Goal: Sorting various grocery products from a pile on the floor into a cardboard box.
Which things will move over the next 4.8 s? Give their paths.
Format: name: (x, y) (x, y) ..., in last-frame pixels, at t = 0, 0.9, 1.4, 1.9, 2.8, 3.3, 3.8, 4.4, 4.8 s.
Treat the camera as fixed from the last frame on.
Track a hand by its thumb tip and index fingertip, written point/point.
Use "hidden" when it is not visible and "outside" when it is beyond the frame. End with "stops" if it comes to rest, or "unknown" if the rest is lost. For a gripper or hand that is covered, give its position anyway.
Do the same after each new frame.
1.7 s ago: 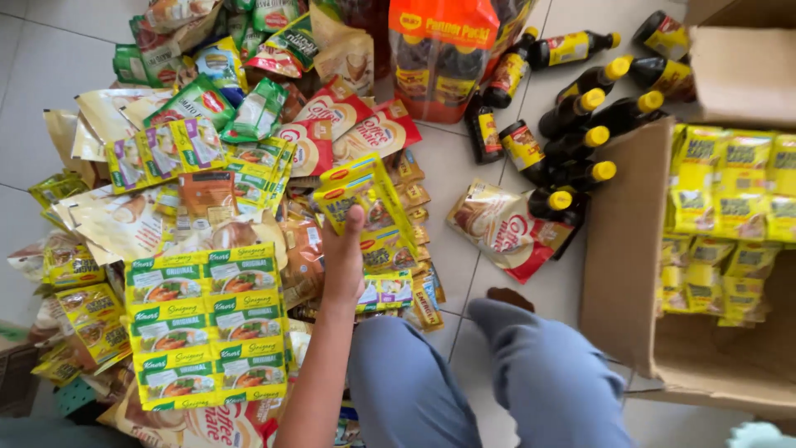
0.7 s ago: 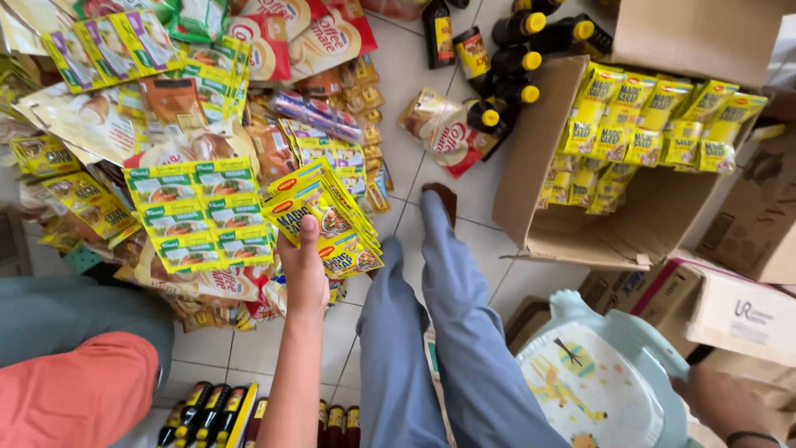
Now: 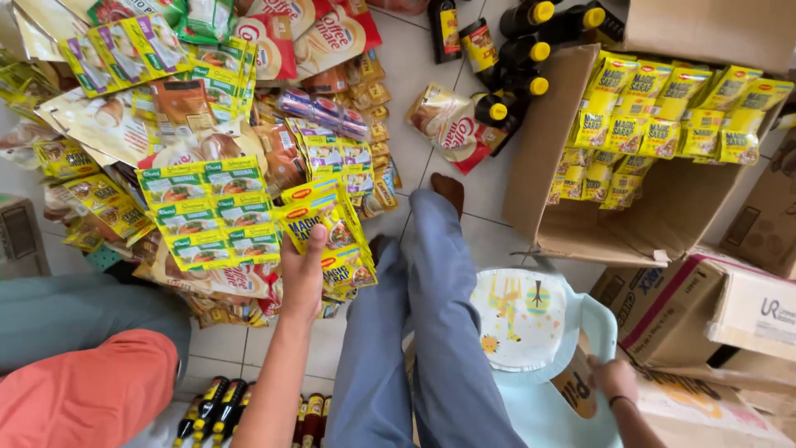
folded bundle of yellow Magic Sarap sachets: (326, 236) (343, 183) (360, 200) (346, 239) (379, 198) (386, 193) (392, 200) (461, 209) (600, 228)
light blue plastic child's chair: (547, 355) (476, 307) (510, 322) (541, 337) stops
left hand: (317, 229)/(313, 210) (333, 177)/(337, 163) (351, 197)/(348, 182) (333, 240)/(327, 220) (363, 201)/(361, 176) (372, 193)/(368, 171) (374, 210)/(372, 184) (451, 201)/(444, 182) (593, 219)/(580, 191)
right hand: (588, 355)/(592, 377) (499, 269)/(489, 267) unknown

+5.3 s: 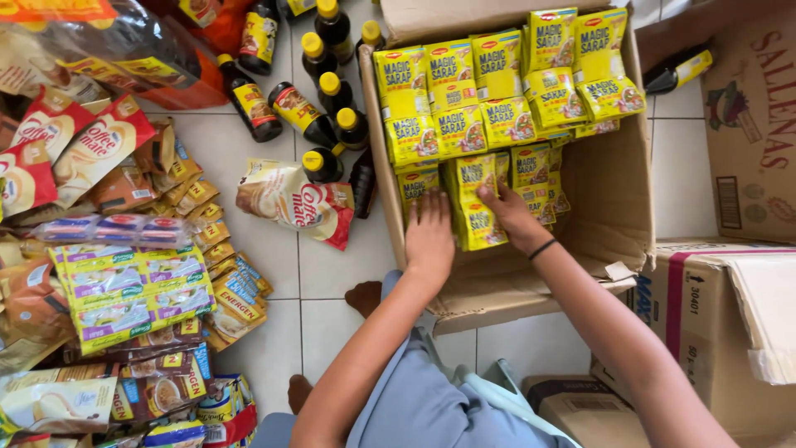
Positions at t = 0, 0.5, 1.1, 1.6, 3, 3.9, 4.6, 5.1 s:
folded bundle of yellow Magic Sarap sachets: (478, 199) (463, 197) (465, 193) (460, 192) (448, 194) hidden hidden hidden
left hand: (453, 235)/(441, 192) (463, 231)/(447, 181) (452, 234)/(444, 170) (449, 231)/(447, 166) (450, 224)/(451, 165) (289, 314)/(277, 302) outside outside
right hand: (479, 190)/(475, 185) (462, 189)/(471, 181) (474, 220)/(491, 188) (472, 228)/(473, 191) (455, 234)/(449, 208) (314, 266)/(293, 253) (38, 437)/(38, 412) outside

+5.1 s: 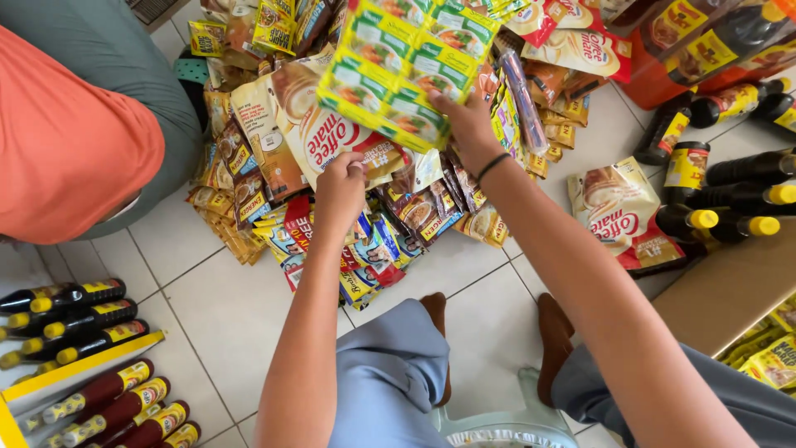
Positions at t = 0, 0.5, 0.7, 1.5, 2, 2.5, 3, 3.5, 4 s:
green and yellow Knorr Original sachet sheet: (408, 65) (499, 108) (501, 123) (542, 178) stops
long strip of yellow Magic Sarap sachets: (274, 22) (274, 22) (274, 22) (274, 22) (274, 22) outside outside (403, 24) (455, 142)
left hand: (356, 160)/(363, 157) (388, 154)/(379, 152) (393, 154)/(384, 154) (424, 126)/(415, 132) (285, 4)/(272, 3) (248, 34)/(238, 42) outside (449, 155)/(443, 115) (445, 194)/(449, 199)
right hand: (434, 97)/(435, 97) (526, 134)/(525, 133) (535, 148)/(536, 145) (553, 262)/(540, 250) (557, 262)/(545, 253) (545, 262)/(533, 254) (551, 257)/(540, 245) (542, 200)/(513, 203) (532, 190)/(525, 172)

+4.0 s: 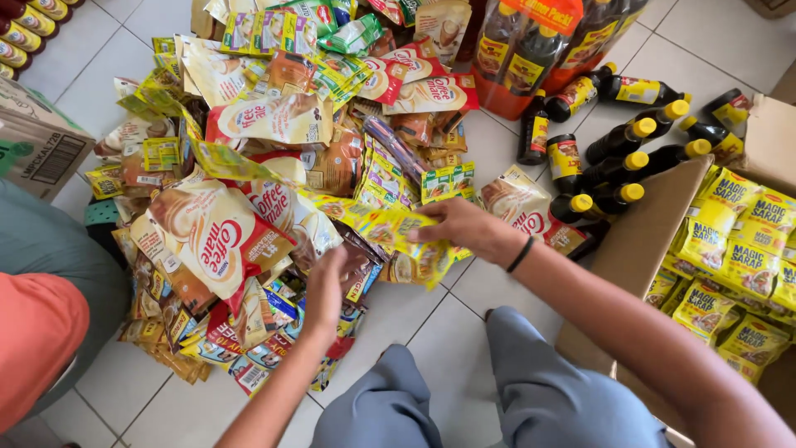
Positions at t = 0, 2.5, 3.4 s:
long strip of yellow Magic Sarap sachets: (342, 212) (453, 182) (403, 217)
left hand: (346, 258)/(355, 260) (430, 138)/(431, 137) (405, 266)/(402, 250)
right hand: (412, 237)/(411, 219) (541, 95)/(552, 73) (406, 95)/(394, 113)

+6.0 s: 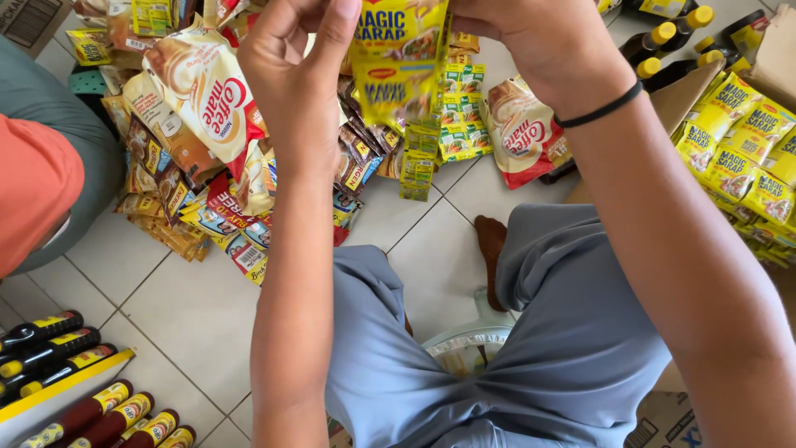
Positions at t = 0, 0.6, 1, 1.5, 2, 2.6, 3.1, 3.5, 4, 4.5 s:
long strip of yellow Magic Sarap sachets: (400, 62) (415, 65) (401, 48) (382, 69) (396, 77) (402, 68) (415, 38) (377, 54) (369, 60) (407, 62)
left hand: (351, 3)/(348, 6) outside/(356, 3) outside outside/(343, 9) (358, 10)/(361, 15) outside outside outside/(345, 7) outside/(361, 4) outside/(379, 9)
right hand: outside (450, 6)/(458, 2) (465, 1)/(455, 15) (428, 111)/(419, 152) outside outside (425, 48)/(418, 2) (471, 11)/(448, 95) (425, 39)/(428, 52) unknown

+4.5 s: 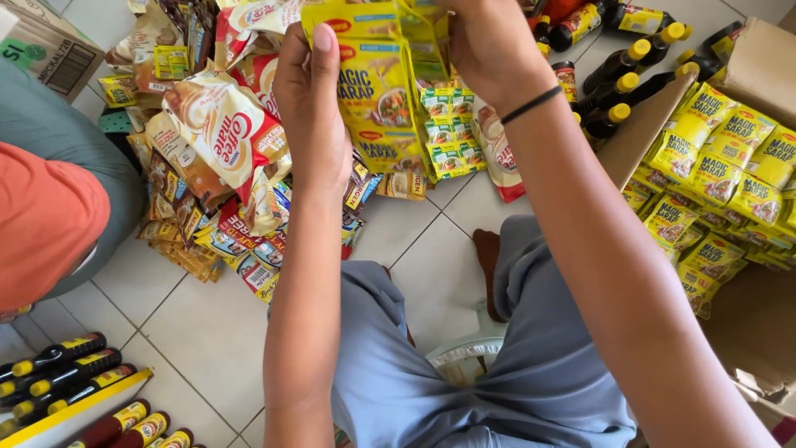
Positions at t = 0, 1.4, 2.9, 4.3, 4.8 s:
long strip of yellow Magic Sarap sachets: (371, 87) (459, 46) (692, 284) (628, 256) (631, 246)
left hand: (322, 37)/(341, 44) outside (701, 260)/(678, 244) (613, 269)/(649, 219) (604, 252)/(636, 222)

